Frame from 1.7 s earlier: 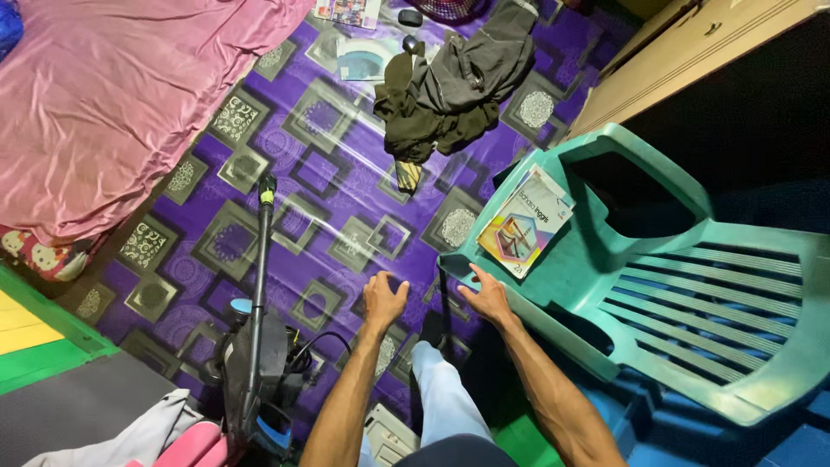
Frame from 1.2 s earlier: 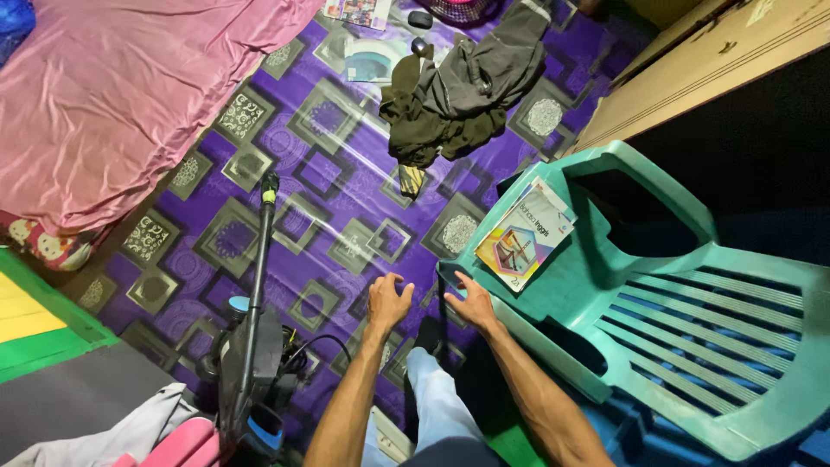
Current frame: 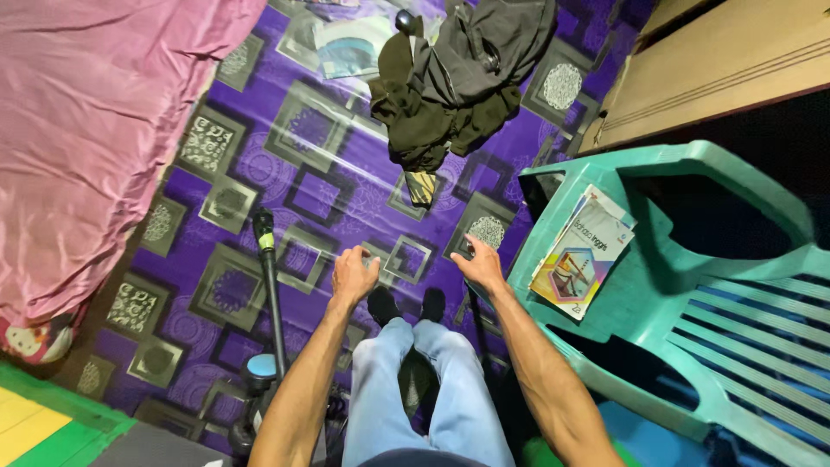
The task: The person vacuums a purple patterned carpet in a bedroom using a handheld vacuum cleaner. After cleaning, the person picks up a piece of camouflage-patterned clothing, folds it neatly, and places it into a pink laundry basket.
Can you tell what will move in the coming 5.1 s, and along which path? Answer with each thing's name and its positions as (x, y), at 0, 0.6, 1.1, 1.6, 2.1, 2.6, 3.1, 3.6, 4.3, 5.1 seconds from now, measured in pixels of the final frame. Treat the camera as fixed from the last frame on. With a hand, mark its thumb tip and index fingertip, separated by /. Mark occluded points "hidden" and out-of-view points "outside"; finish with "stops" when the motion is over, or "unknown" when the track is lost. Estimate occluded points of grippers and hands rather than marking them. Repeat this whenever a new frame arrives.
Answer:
yellow and black camouflage cloth: (419, 188) (419, 188) (427, 188) (425, 195) (408, 171) (407, 171) (399, 172) (417, 179) (411, 173) (372, 213)
left hand: (378, 260)/(367, 254) (397, 223)/(390, 220) (403, 215)/(393, 203) (404, 202)/(394, 189) (382, 161)/(390, 171) (394, 162)/(397, 160) (389, 156)/(391, 158) (408, 179)/(410, 166) (368, 213)/(372, 202) (320, 225)/(304, 226)
right hand: (453, 256)/(467, 234) (434, 213)/(447, 200) (423, 201)/(434, 183) (429, 187)/(431, 188) (430, 158)/(430, 163) (430, 155)/(432, 152) (408, 181)/(401, 159) (431, 160)/(421, 152) (459, 132)/(447, 128) (428, 196)/(437, 192)

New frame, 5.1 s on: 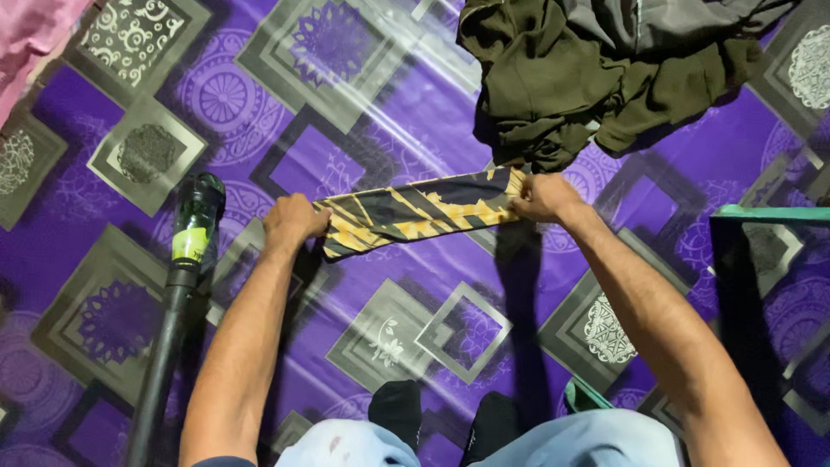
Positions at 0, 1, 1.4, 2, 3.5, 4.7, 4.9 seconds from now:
yellow and black camouflage cloth: (418, 211) (417, 195) (420, 195) (426, 195) (407, 195) (430, 200) (443, 182)
left hand: (330, 215)/(305, 212) (375, 228)/(359, 223) (365, 227)/(350, 218) (383, 239)/(368, 223) (402, 231)/(396, 221) (419, 206)/(417, 195) (430, 174)/(423, 161)
right hand: (514, 202)/(526, 199) (405, 189)/(396, 200) (408, 206)/(409, 204) (411, 206)/(416, 207) (398, 202)/(396, 207) (441, 184)/(445, 132) (452, 171)/(441, 163)

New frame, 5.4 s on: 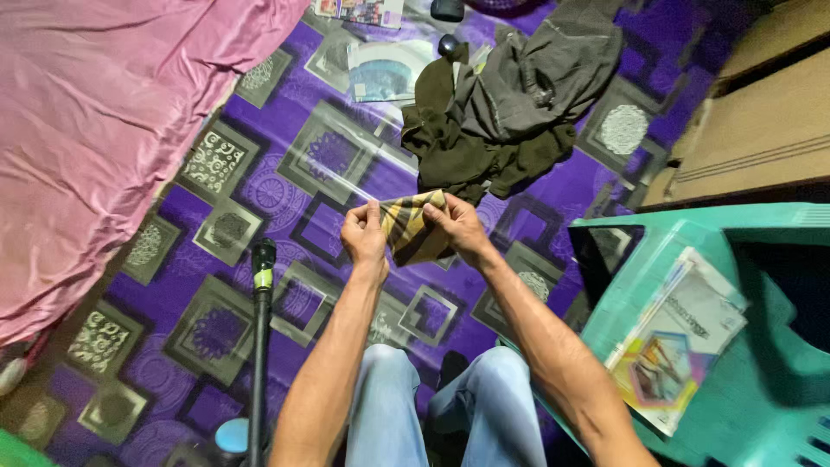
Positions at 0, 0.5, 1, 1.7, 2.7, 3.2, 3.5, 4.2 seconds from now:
yellow and black camouflage cloth: (415, 227) (506, 308) (576, 315) (440, 197) outside outside outside outside
left hand: (372, 201)/(375, 209) (489, 283)/(480, 295) (564, 281)/(539, 300) (422, 163)/(407, 180) outside outside outside outside
right hand: (426, 207)/(419, 202) (529, 270)/(515, 260) (601, 277)/(583, 272) (469, 168)/(456, 168) outside outside outside outside

